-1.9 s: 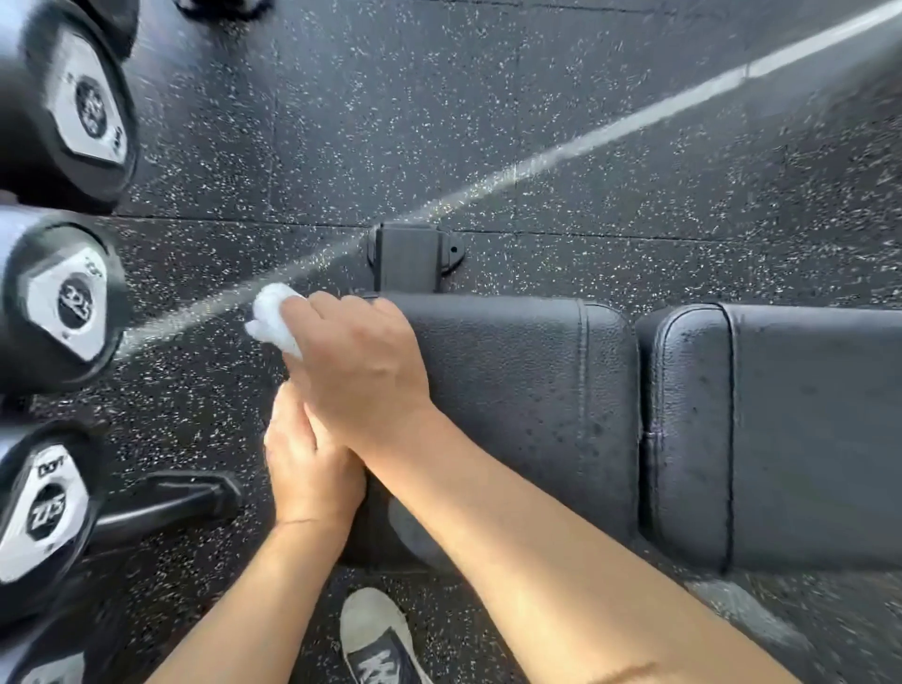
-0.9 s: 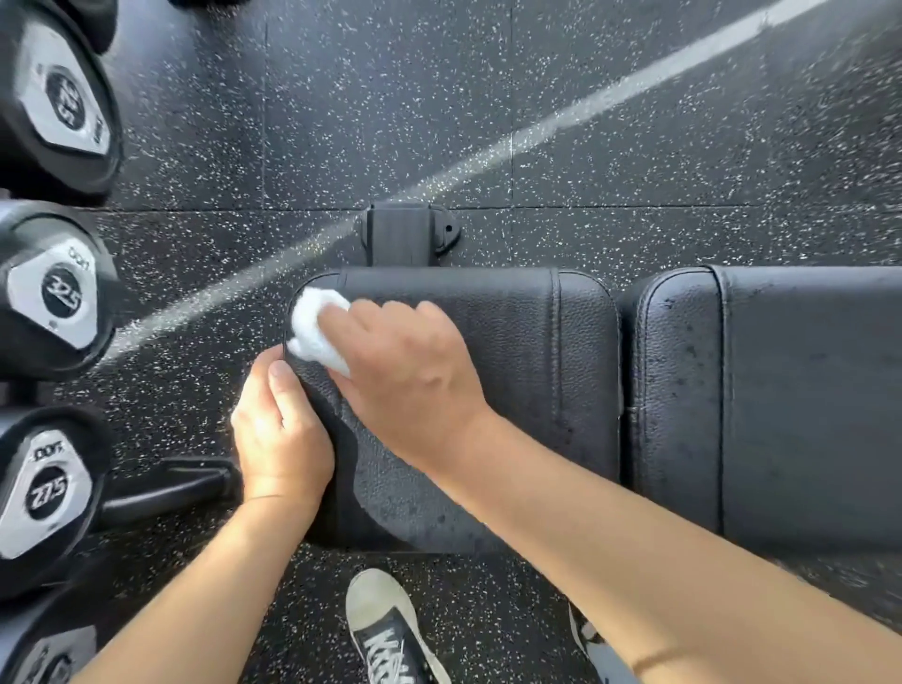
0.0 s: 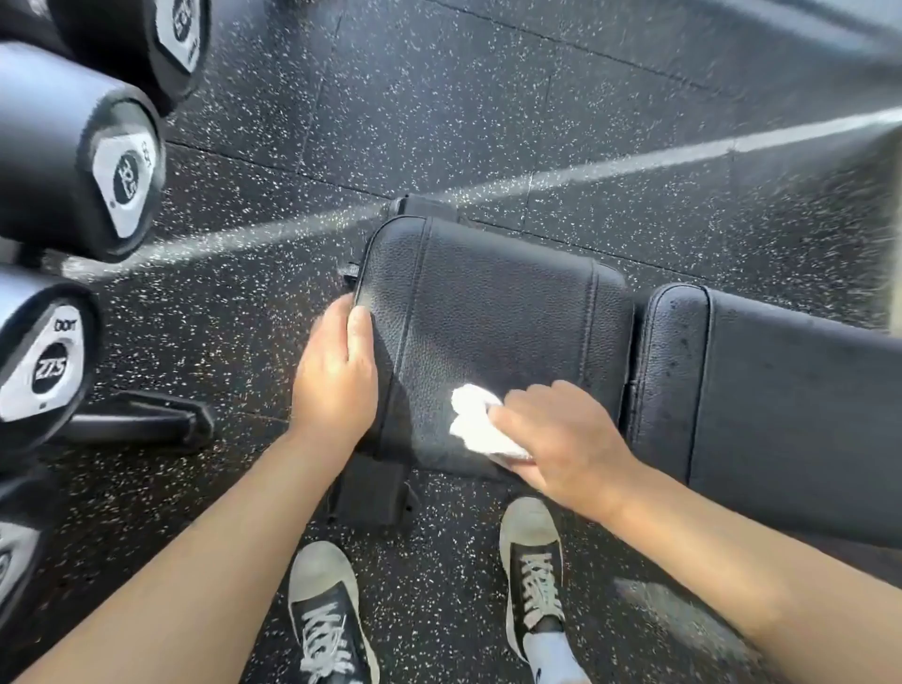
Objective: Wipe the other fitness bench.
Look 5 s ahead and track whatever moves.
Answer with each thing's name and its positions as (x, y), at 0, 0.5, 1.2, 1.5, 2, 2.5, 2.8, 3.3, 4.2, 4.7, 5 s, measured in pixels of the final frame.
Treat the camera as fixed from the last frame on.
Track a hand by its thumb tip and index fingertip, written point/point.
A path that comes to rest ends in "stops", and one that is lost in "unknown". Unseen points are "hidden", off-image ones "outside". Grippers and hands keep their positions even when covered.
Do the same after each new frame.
white cleaning cloth: (481, 423) (364, 398) (403, 338) (547, 440) (590, 257) (592, 260) (565, 215) (451, 190) (384, 188) (474, 201) (356, 205)
left hand: (354, 311)/(355, 295) (323, 384)/(342, 357) (350, 352)/(348, 313) (421, 293)/(403, 244) (429, 283)/(407, 227) (427, 282)/(406, 227) (427, 285)/(403, 225) (421, 292)/(395, 236) (418, 291)/(389, 238) (423, 289)/(392, 237) (401, 302)/(351, 288)
right hand: (494, 435)/(500, 410) (372, 408)/(386, 385) (409, 350)/(427, 328) (568, 460)/(568, 434) (590, 254)/(607, 258) (593, 261)/(605, 261) (556, 218)/(581, 231) (439, 191)/(470, 206) (377, 187)/(400, 210) (457, 201)/(487, 219) (351, 209)/(383, 217)

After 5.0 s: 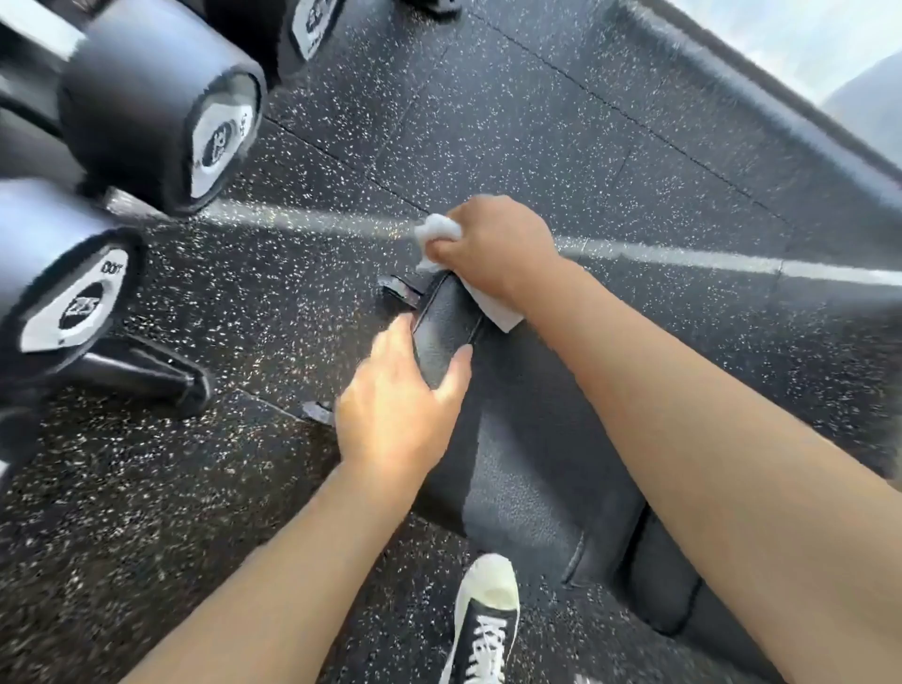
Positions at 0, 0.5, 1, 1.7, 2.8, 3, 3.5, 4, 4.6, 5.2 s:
white cleaning cloth: (438, 237) (322, 414) (302, 450) (612, 395) (680, 361) (670, 409) (528, 561) (473, 549) (582, 594) (665, 546)
left hand: (460, 348)/(409, 315) (307, 460)/(319, 435) (233, 440)/(254, 408) (596, 354)/(598, 329) (637, 347)/(622, 351) (611, 392)/(653, 375) (550, 457)/(600, 463) (549, 448)/(604, 459) (551, 452)/(606, 460) (550, 455)/(602, 458)
right hand: (433, 239)/(460, 255) (325, 434)/(367, 414) (317, 473)/(338, 463) (611, 399)/(627, 411) (684, 364)/(680, 382) (660, 415)/(669, 434) (530, 546)/(527, 565) (469, 544)/(482, 550) (584, 586)/(581, 581) (668, 555)/(651, 556)

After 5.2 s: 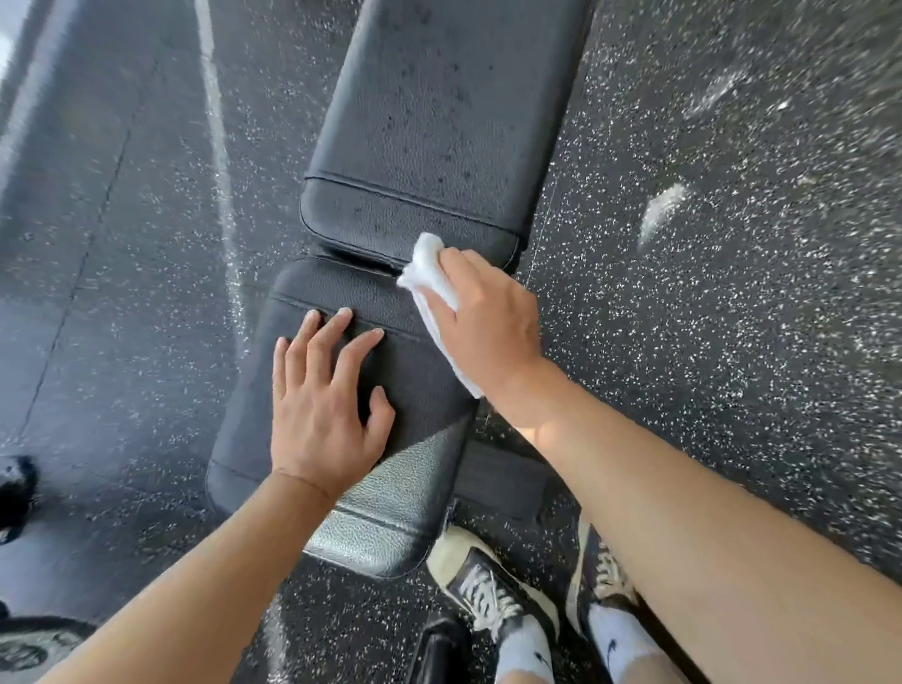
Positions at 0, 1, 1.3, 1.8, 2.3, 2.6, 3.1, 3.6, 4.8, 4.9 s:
white cleaning cloth: (428, 274) (309, 208) (314, 206) (332, 191) (433, 150) (399, 138) (269, 161) (416, 174) (435, 184) (455, 65)
left hand: (375, 388)/(369, 335) (272, 243)/(293, 262) (279, 236)/(297, 266) (279, 239)/(299, 272) (283, 236)/(301, 270) (282, 227)/(302, 267) (284, 244)/(295, 273) (286, 256)/(300, 275) (309, 127)/(328, 167) (317, 125)/(330, 161)
right hand: (430, 280)/(448, 276) (306, 212)/(329, 198) (315, 200)/(328, 193) (345, 191)/(352, 179) (434, 133)/(448, 136) (396, 133)/(417, 135) (281, 165)/(281, 146) (412, 156)/(405, 152) (446, 172)/(445, 163) (457, 53)/(465, 51)

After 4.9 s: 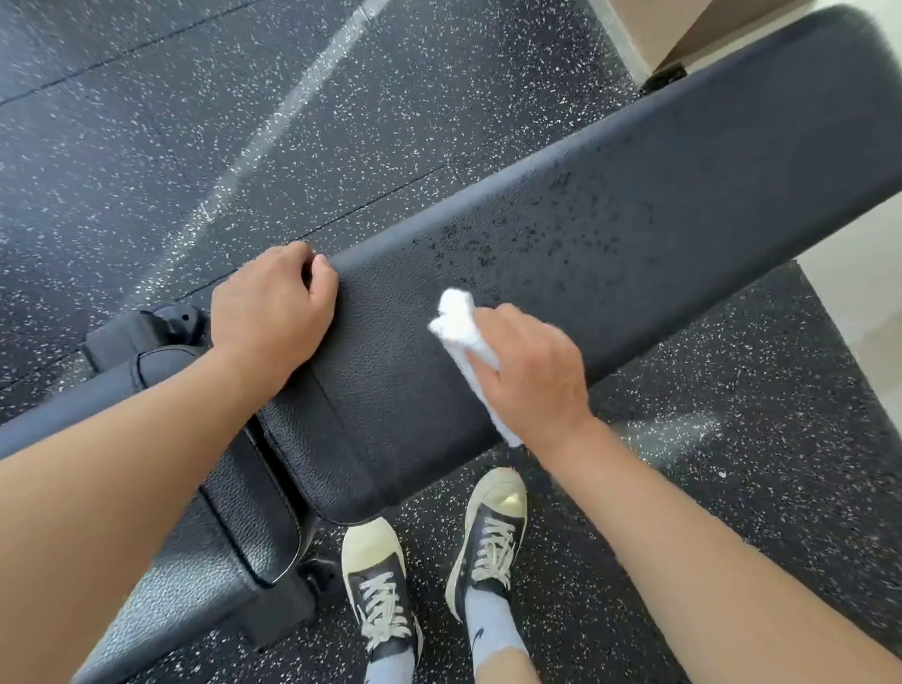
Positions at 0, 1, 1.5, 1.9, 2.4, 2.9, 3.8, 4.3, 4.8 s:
white cleaning cloth: (462, 330) (530, 308) (330, 225) (494, 193) (454, 367) (337, 389) (422, 381) (298, 460) (559, 280)
left hand: (317, 258)/(304, 291) (300, 258)/(301, 275) (301, 258)/(302, 279) (300, 257)/(302, 277) (298, 257)/(303, 273) (297, 260)/(294, 280) (303, 260)/(298, 289) (295, 302)/(302, 265) (389, 240)/(385, 245)
right hand: (467, 330)/(485, 321) (536, 305)/(545, 330) (346, 237)/(354, 223) (484, 187)/(504, 202) (462, 353)/(474, 355) (363, 383)/(364, 394) (423, 383)/(443, 370) (318, 451)/(328, 450) (560, 275)/(577, 280)

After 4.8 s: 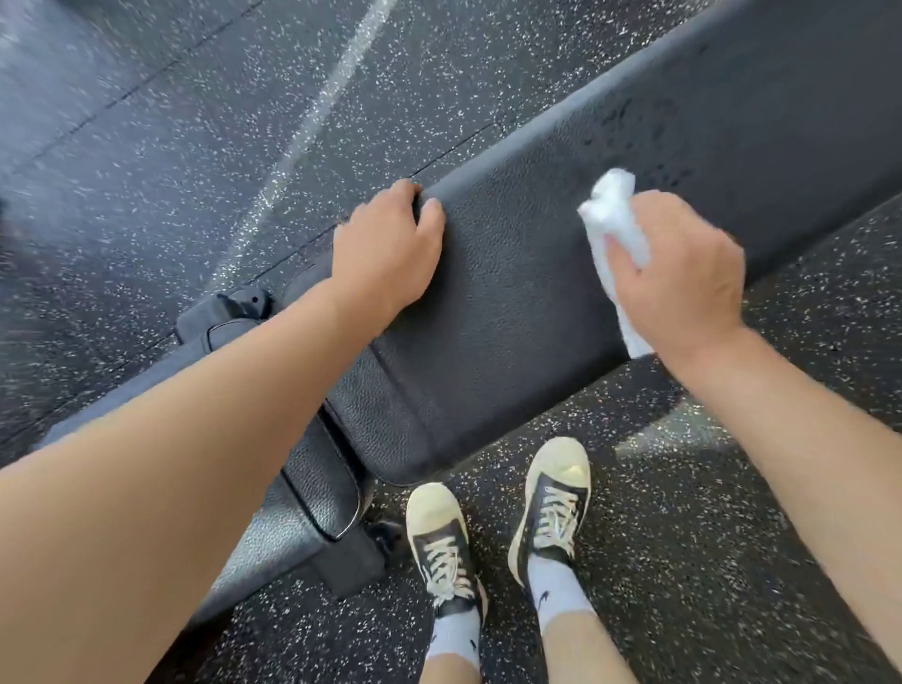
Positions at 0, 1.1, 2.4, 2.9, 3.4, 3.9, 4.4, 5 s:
white cleaning cloth: (613, 226) (506, 326) (544, 163) (594, 99) (726, 126) (565, 274) (400, 183) (607, 97)
left hand: (427, 200)/(424, 206) (486, 145)/(466, 173) (481, 157)/(475, 176) (488, 147)/(478, 170) (485, 145)/(475, 172) (467, 171)/(468, 171) (347, 249)/(351, 247) (397, 241)/(378, 213)
right hand: (614, 220)/(636, 224) (541, 327)/(521, 337) (562, 155)/(563, 175) (598, 114)/(615, 113) (735, 116)/(738, 141) (573, 262)/(589, 279) (412, 197)/(429, 193) (599, 71)/(614, 92)

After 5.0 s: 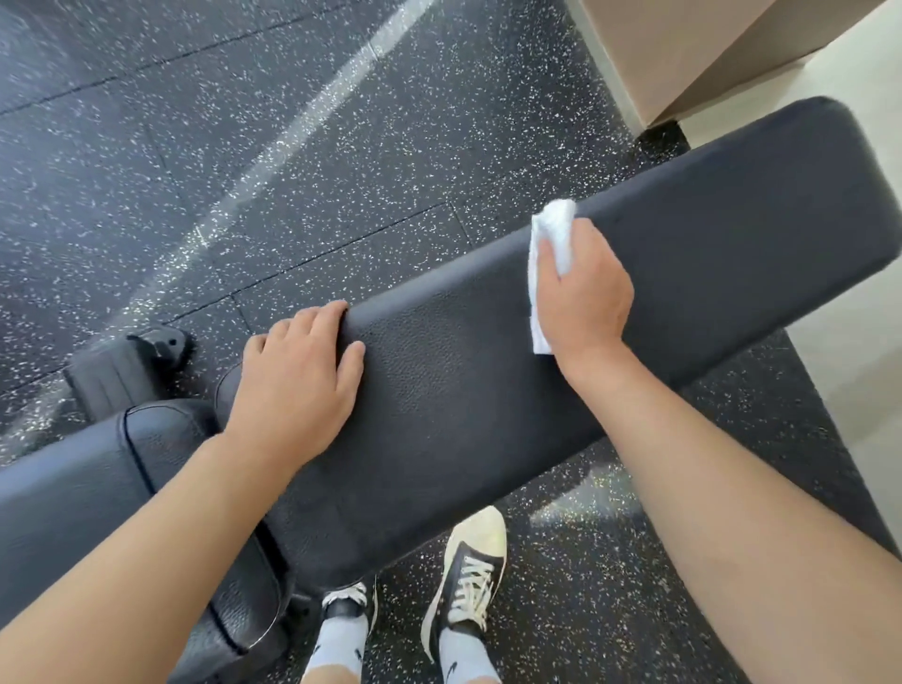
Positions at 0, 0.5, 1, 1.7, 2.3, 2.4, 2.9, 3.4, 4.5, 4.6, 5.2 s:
white cleaning cloth: (551, 247) (501, 354) (467, 419) (617, 341) (669, 284) (638, 230) (649, 276) (608, 195) (724, 234) (712, 199) (663, 132)
left hand: (353, 344)/(335, 308) (477, 279)/(465, 273) (535, 205)/(521, 228) (546, 202)/(508, 220) (538, 200)/(533, 233) (535, 203)/(533, 235) (541, 201)/(534, 233) (535, 211)/(526, 240) (545, 204)/(536, 233) (547, 203)/(538, 234) (537, 211)/(531, 238)
right hand: (547, 228)/(557, 242) (512, 345)/(513, 351) (482, 424)/(487, 420) (623, 352)/(632, 362) (668, 288)/(683, 304) (640, 250)/(656, 253) (657, 283)/(665, 290) (617, 203)/(620, 216) (725, 225)/(730, 250) (711, 191)/(721, 213) (657, 130)/(671, 145)

